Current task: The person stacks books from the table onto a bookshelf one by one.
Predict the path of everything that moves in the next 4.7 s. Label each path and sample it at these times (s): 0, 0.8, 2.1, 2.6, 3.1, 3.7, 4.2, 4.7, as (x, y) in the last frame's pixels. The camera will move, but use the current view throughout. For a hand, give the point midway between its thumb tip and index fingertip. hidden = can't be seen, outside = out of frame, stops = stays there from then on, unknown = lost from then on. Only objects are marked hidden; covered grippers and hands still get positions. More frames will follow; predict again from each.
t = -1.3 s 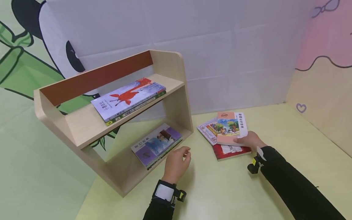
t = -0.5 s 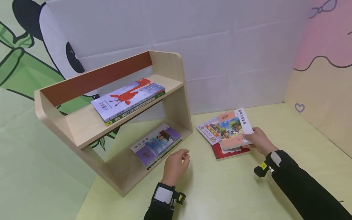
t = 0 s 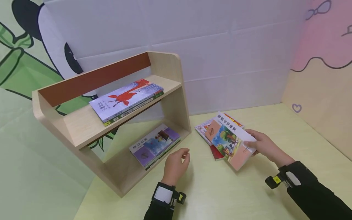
peach book with colorful picture and white title strip: (230, 141) (223, 175) (186, 151) (168, 145) (158, 144) stops
left hand: (184, 152) (194, 151) (168, 153) (146, 148) (132, 147) (131, 150) (134, 152) (142, 156)
right hand: (238, 137) (232, 162) (202, 137) (182, 131) (173, 134) (170, 138) stops

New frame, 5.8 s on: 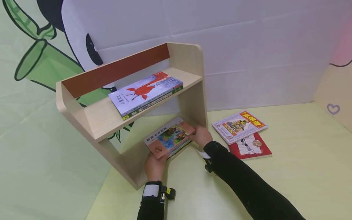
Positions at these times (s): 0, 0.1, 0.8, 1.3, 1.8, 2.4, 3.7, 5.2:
peach book with colorful picture and white title strip: (169, 137) (170, 137) (170, 138) (171, 139) (173, 144) stops
white-lavender book with yellow and orange title: (240, 126) (240, 126) (240, 126) (240, 126) (240, 126) (241, 126) hidden (240, 172)
left hand: (157, 154) (157, 154) (158, 153) (163, 147) (187, 147) (193, 151) (200, 156) (207, 152)
right hand: (184, 136) (184, 136) (193, 137) (222, 130) (250, 131) (244, 132) unknown

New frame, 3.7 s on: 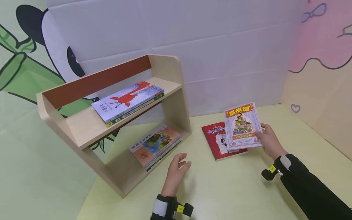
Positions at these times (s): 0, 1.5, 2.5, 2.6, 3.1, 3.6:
white-lavender book with yellow and orange title: hidden (216, 166) (163, 123) (160, 118) (148, 100) (149, 94)
left hand: (183, 158) (190, 152) (132, 132) (128, 126) (116, 110) (123, 101)

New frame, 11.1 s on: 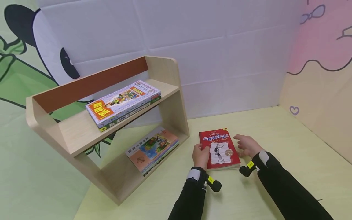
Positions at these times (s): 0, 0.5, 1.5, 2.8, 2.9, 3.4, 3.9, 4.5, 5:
red Diary of a Wimpy Kid book: (219, 149) (220, 150) (210, 143) (208, 144) (208, 146) (199, 149) (164, 128) (128, 88) (123, 84)
left hand: (199, 146) (197, 148) (192, 138) (167, 138) (167, 139) (165, 148) (128, 135) (91, 96) (82, 88)
right hand: (230, 137) (224, 142) (220, 135) (225, 134) (224, 135) (214, 133) (183, 111) (156, 76) (148, 71)

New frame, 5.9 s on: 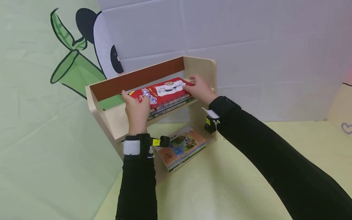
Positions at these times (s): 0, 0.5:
left hand: (131, 93) (140, 106)
right hand: (181, 82) (184, 92)

